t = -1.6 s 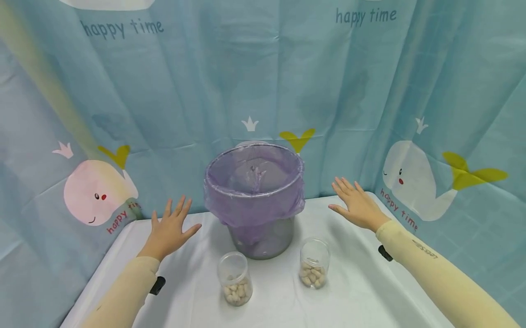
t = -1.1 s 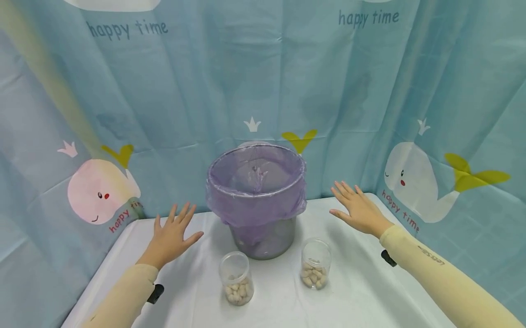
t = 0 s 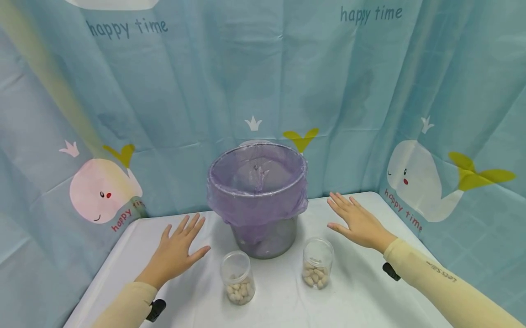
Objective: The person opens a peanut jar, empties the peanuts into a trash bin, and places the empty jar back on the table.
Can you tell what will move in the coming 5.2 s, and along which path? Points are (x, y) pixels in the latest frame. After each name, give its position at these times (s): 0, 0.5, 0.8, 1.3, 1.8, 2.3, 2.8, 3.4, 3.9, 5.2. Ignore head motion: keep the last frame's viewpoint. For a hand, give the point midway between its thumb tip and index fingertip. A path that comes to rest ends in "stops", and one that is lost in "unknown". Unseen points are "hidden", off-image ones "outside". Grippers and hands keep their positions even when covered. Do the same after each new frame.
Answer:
left hand: (199, 235) (205, 240) (208, 244) (210, 252) (209, 258) (210, 264) (214, 267) (220, 272) (224, 277) (233, 280)

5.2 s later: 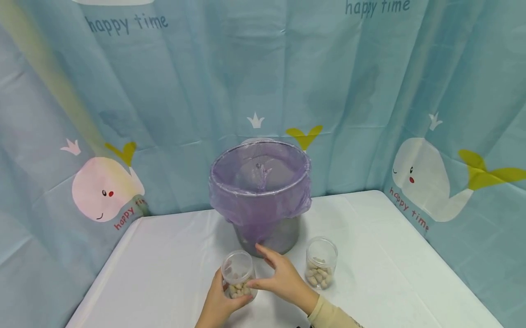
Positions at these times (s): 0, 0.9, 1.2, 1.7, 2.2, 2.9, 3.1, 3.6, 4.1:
clear plastic peanut jar: (238, 277) (240, 278) (242, 276) (243, 274) (244, 273) (253, 270) (257, 270) (258, 263) (260, 258)
clear plastic jar lid: (238, 266) (240, 267) (242, 264) (243, 261) (245, 260) (258, 259) (264, 259) (268, 252) (271, 246)
left hand: (235, 280) (237, 282) (239, 279) (240, 278) (240, 279) (248, 275) (252, 276) (252, 270) (253, 262)
right hand: (246, 266) (247, 265) (248, 264) (250, 262) (251, 261) (258, 258) (262, 258) (265, 252) (268, 245)

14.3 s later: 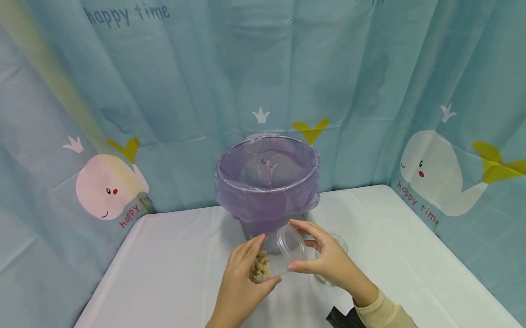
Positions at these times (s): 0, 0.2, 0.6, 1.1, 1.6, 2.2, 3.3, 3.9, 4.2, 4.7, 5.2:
clear plastic peanut jar: (274, 256) (273, 255) (272, 254) (271, 255) (271, 254) (272, 252) (277, 255) (281, 256) (278, 260) (270, 258) (261, 258)
clear plastic jar lid: (293, 244) (292, 243) (291, 243) (289, 243) (290, 241) (291, 240) (297, 245) (301, 245) (298, 248) (291, 247) (281, 246)
left hand: (267, 260) (266, 259) (265, 259) (263, 260) (264, 258) (264, 258) (269, 260) (272, 261) (270, 264) (263, 263) (255, 263)
right hand: (284, 243) (284, 240) (283, 242) (282, 242) (285, 237) (284, 240) (286, 241) (291, 240) (288, 241) (279, 245) (272, 243)

